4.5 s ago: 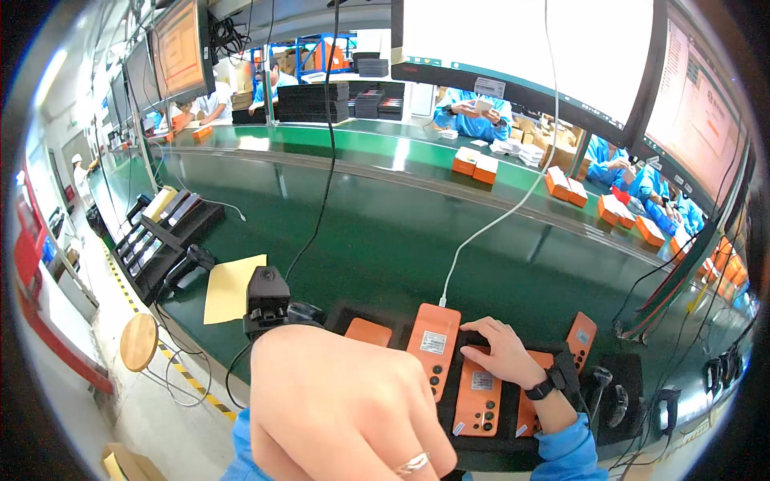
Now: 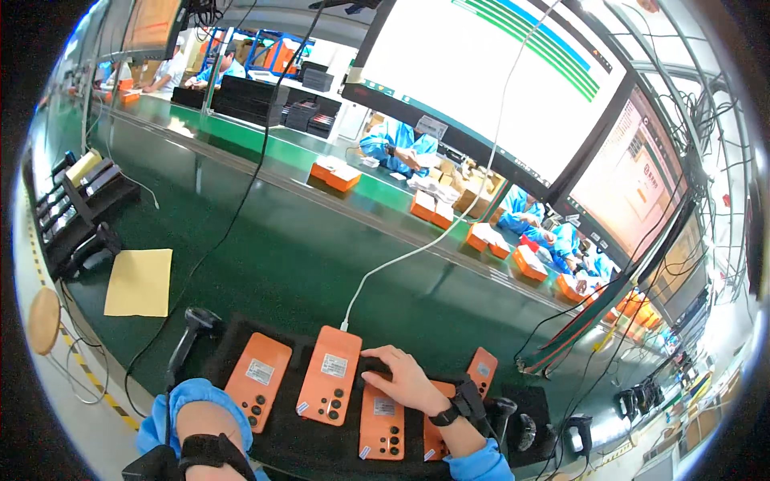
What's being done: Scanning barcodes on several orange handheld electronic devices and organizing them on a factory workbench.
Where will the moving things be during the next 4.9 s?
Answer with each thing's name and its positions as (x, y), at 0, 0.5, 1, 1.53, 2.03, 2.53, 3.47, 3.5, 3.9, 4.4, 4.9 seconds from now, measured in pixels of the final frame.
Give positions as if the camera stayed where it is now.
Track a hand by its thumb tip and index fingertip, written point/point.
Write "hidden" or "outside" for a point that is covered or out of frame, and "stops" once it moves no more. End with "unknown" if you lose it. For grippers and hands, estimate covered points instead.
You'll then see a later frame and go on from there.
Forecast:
orange smartphone: (331, 375) (331, 375) (328, 376) (332, 395) stops
white charging cable: (423, 248) (406, 236) (425, 238) (458, 290) (413, 258) (423, 258) (463, 301) (463, 301) (466, 300) (483, 305) (474, 317)
black barcode scanner: (190, 338) (190, 338) (190, 338) (186, 313) (160, 291) (223, 334) (334, 415) (335, 415) (336, 416) (339, 423) (350, 420)
right hand: (365, 376)/(365, 354) (334, 314)/(345, 321) (353, 288)/(354, 303) (372, 366)/(374, 364) (349, 348)/(354, 333) (351, 346)/(356, 331) (376, 347)/(383, 347) (376, 347)/(383, 347) (373, 347)/(380, 344) (378, 353)/(385, 354) (380, 348)/(387, 346)

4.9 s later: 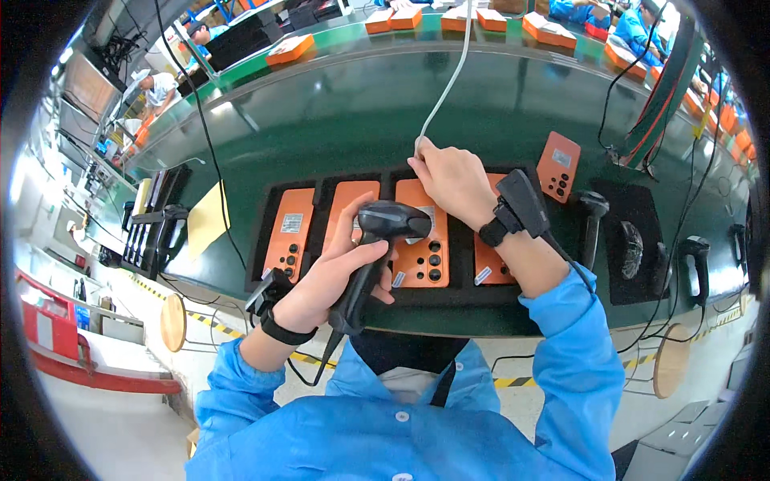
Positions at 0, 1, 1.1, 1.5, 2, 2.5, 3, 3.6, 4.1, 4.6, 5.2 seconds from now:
orange smartphone: (422, 236) (422, 236) (422, 236) (417, 222) (406, 225) (431, 189) (429, 188) (433, 192) (439, 182) (438, 190) (437, 180)
white charging cable: (458, 70) (450, 62) (456, 54) (441, 51) (344, 25) (399, 35) (393, 30) stops
black barcode scanner: (375, 249) (272, 197) (255, 194) (238, 229) (236, 235) stops
left hand: (382, 244)/(371, 196) (287, 190)/(268, 152) (270, 197)/(252, 165) (244, 231)/(227, 208) (364, 279)/(364, 247) (375, 269)/(365, 234) (380, 281)/(378, 254) unknown
right hand: (411, 160)/(422, 156) (423, 157)/(434, 158) (428, 154)/(441, 158) (421, 134)/(432, 144) (401, 164)/(431, 165) (425, 148)/(432, 144) (426, 151)/(437, 138) (431, 154)/(445, 147) (440, 151)/(450, 144) (438, 153)/(448, 145) (438, 159)/(449, 146)

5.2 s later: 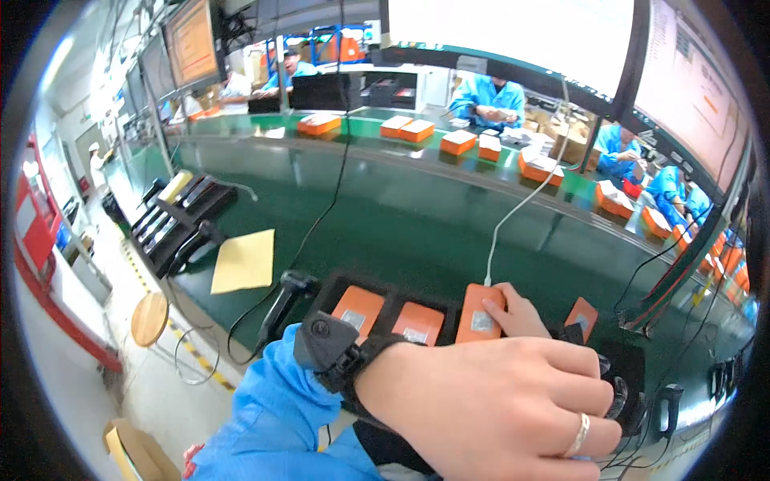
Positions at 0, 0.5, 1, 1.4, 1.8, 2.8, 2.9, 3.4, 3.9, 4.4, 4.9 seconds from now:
orange smartphone: (480, 321) (474, 332) (483, 337) (470, 331) (484, 332) (489, 322) (489, 318) hidden hidden hidden hidden
left hand: (562, 467)/(565, 465) outside/(552, 476) outside outside/(489, 480) (444, 445)/(442, 445) (391, 455)/(372, 476) (399, 423)/(362, 437) (334, 437)/(348, 394) (380, 423)/(363, 410) (399, 381)/(369, 406) (406, 400)/(374, 413)

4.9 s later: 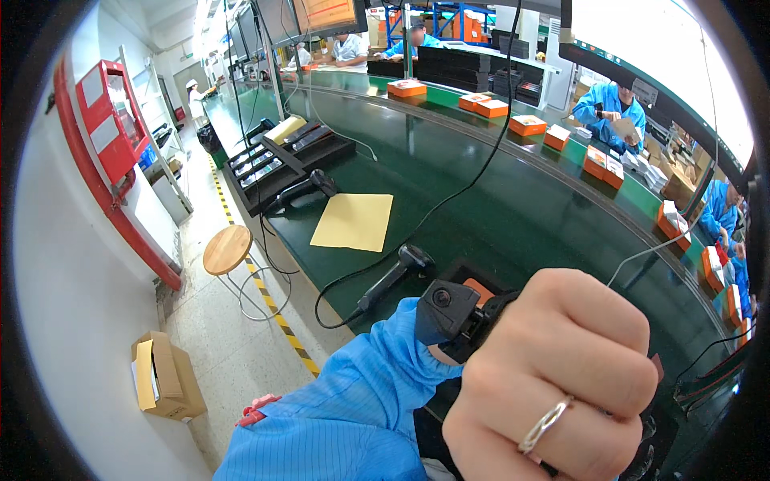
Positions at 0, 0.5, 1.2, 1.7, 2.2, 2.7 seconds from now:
left hand: (616, 420)/(565, 430) (614, 443)/(574, 431) (610, 456)/(570, 441) (611, 461)/(571, 445) (607, 473)/(567, 455) (617, 474)/(579, 453)

